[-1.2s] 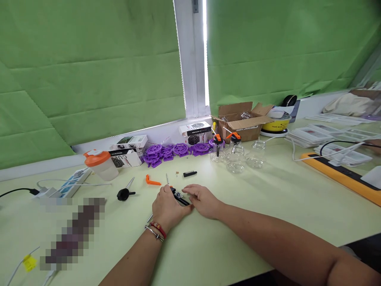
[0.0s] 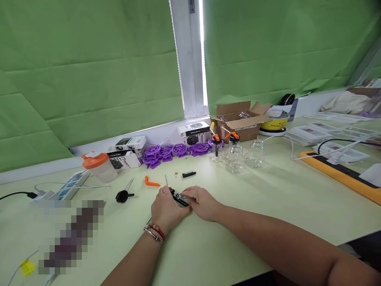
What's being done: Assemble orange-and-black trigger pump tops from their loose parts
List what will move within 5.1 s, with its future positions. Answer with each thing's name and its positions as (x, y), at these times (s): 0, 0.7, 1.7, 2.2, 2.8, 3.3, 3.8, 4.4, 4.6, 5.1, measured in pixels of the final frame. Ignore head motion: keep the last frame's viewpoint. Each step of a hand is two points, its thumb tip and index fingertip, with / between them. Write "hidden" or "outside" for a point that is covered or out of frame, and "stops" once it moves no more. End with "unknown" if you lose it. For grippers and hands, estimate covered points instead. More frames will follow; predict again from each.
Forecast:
black pump cap with metal spout: (173, 192) (172, 192) (172, 192) (171, 192) (168, 192) (164, 193) (164, 197) (162, 199) (153, 198) (153, 198)
black pump tube: (182, 201) (182, 201) (182, 202) (182, 202) (178, 202) (174, 203) (182, 197) (193, 189) (194, 190) (197, 185)
small metal fastener: hidden hidden hidden hidden (182, 190) (174, 178) stops
left hand: (189, 203)/(173, 193) (189, 204)/(173, 193) (190, 205)/(173, 193) (188, 204)/(173, 193) (188, 205)/(169, 194) (185, 207)/(166, 195) (179, 202)/(160, 193) (171, 197)/(160, 188) (182, 202)/(182, 188) (185, 200)/(187, 202)
right hand: (190, 200)/(179, 199) (190, 200)/(178, 198) (190, 198)/(180, 200) (186, 196)/(182, 201) (182, 188)/(184, 191) (179, 184)/(177, 182) (184, 200)/(183, 202) (193, 188)/(192, 193) (193, 189)/(195, 195) (195, 182)/(197, 185)

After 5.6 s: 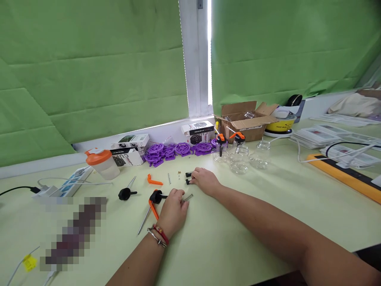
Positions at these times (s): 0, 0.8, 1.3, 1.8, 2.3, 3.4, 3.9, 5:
orange trigger lever: (154, 210) (154, 210) (154, 210) (154, 210) (154, 210) (154, 210) (159, 220) (157, 215)
metal coil spring: (188, 198) (188, 195) (194, 181) (196, 165) (192, 170) stops
left hand: (186, 201)/(187, 198) (185, 201)/(186, 196) (186, 201)/(187, 196) (185, 204)/(187, 198) (185, 206)/(187, 201) (182, 200)/(184, 195) (162, 187)/(162, 186) (161, 192)/(152, 203)
right hand: (190, 180)/(193, 180) (193, 194)/(189, 194) (193, 181)/(192, 183) (200, 165)/(197, 166) (196, 169)/(192, 168) (194, 165)/(190, 163) (193, 168)/(189, 169) (188, 172)/(186, 170)

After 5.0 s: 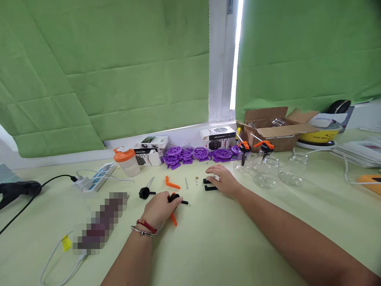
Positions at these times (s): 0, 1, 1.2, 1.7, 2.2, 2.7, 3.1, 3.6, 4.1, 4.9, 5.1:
black pump cap with metal spout: (174, 199) (205, 212) (206, 216) (210, 234) (207, 234) (186, 217) (184, 202) (218, 183) (233, 197) (237, 197) (236, 197)
orange trigger lever: (173, 218) (199, 230) (201, 236) (196, 249) (192, 248) (176, 232) (182, 218) (183, 215) (159, 185) (167, 189) (169, 190)
metal pivot pin: hidden hidden hidden (200, 199) (194, 189) (184, 185) (187, 183) stops
left hand: (180, 196)/(170, 205) (204, 201)/(207, 215) (207, 205)/(208, 221) (215, 229)/(203, 237) (213, 230)/(207, 239) (190, 208)/(192, 219) (188, 193)/(189, 202) (184, 191)/(184, 196) (157, 180)/(156, 175) unknown
right hand: (208, 178)/(205, 176) (210, 210)/(216, 214) (209, 214)/(215, 212) (195, 197)/(203, 201) (191, 180)/(193, 185) (184, 189)/(185, 191) (190, 188)/(191, 194) (220, 179)/(219, 182) (234, 191)/(231, 193) stops

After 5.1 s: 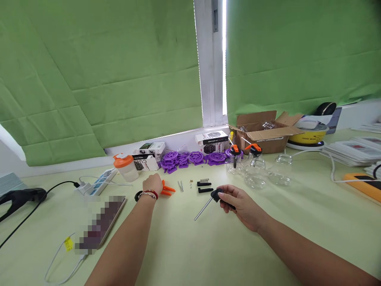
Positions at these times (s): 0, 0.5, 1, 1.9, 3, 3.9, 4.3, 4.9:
black pump cap with metal spout: (216, 195) (187, 221) (130, 197) (132, 201) stops
orange-and-black trigger pump top: (235, 150) (235, 150) (235, 150) (236, 141) (187, 205) (180, 206) stops
clear plastic bottle: (234, 165) (234, 165) (234, 165) (234, 163) (206, 197) (201, 210) stops
left hand: (166, 180)/(162, 179) (197, 223)/(197, 207) (131, 199)/(136, 193) (134, 194)/(133, 183) (190, 201)/(190, 197) (184, 194)/(181, 205) (183, 191)/(180, 205) (184, 192)/(183, 207)
right hand: (220, 194)/(218, 192) (209, 233)/(200, 218) (225, 196)/(218, 188) (228, 155)/(233, 144) (204, 205)/(204, 188) (209, 214)/(204, 190) (211, 221)/(200, 203) (210, 225)/(203, 197)

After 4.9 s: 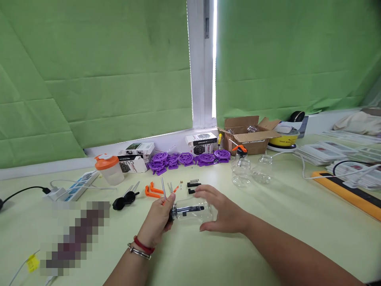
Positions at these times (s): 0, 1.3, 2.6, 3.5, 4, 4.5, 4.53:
orange-and-black trigger pump top: (171, 210) (157, 195) (173, 212) (175, 218) stops
clear plastic bottle: (195, 212) (218, 162) stops
small brass nozzle tip: (162, 178) hidden (193, 176) (204, 200) stops
left hand: (175, 193)/(174, 209) (153, 188)/(156, 196) (182, 212)/(180, 201) (183, 218)/(184, 219) stops
right hand: (202, 226)/(194, 197) (212, 168)/(225, 159) (201, 194)/(197, 203) (201, 193)/(204, 201) (201, 193)/(203, 200) (201, 197)/(203, 200) (201, 197)/(204, 198)

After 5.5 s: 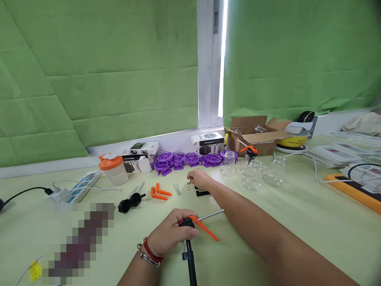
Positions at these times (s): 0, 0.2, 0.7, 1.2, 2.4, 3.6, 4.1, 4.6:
orange-and-black trigger pump top: (188, 228) (184, 217) (181, 204) (185, 200) (192, 208) (192, 210) (191, 210) (176, 202)
left hand: (196, 233)/(200, 226) (194, 214)/(194, 217) (187, 201)/(182, 196) (203, 218)/(179, 185) (204, 229)/(190, 197) (206, 222)/(189, 204) (206, 225)/(186, 203) (191, 214)/(172, 196)
right hand: (194, 181)/(188, 180) (199, 175)/(195, 174) (204, 209)/(205, 225) (209, 209)/(212, 234) (201, 220)/(205, 234) (207, 218)/(196, 214) (211, 209)/(205, 203) (215, 211)/(204, 207)

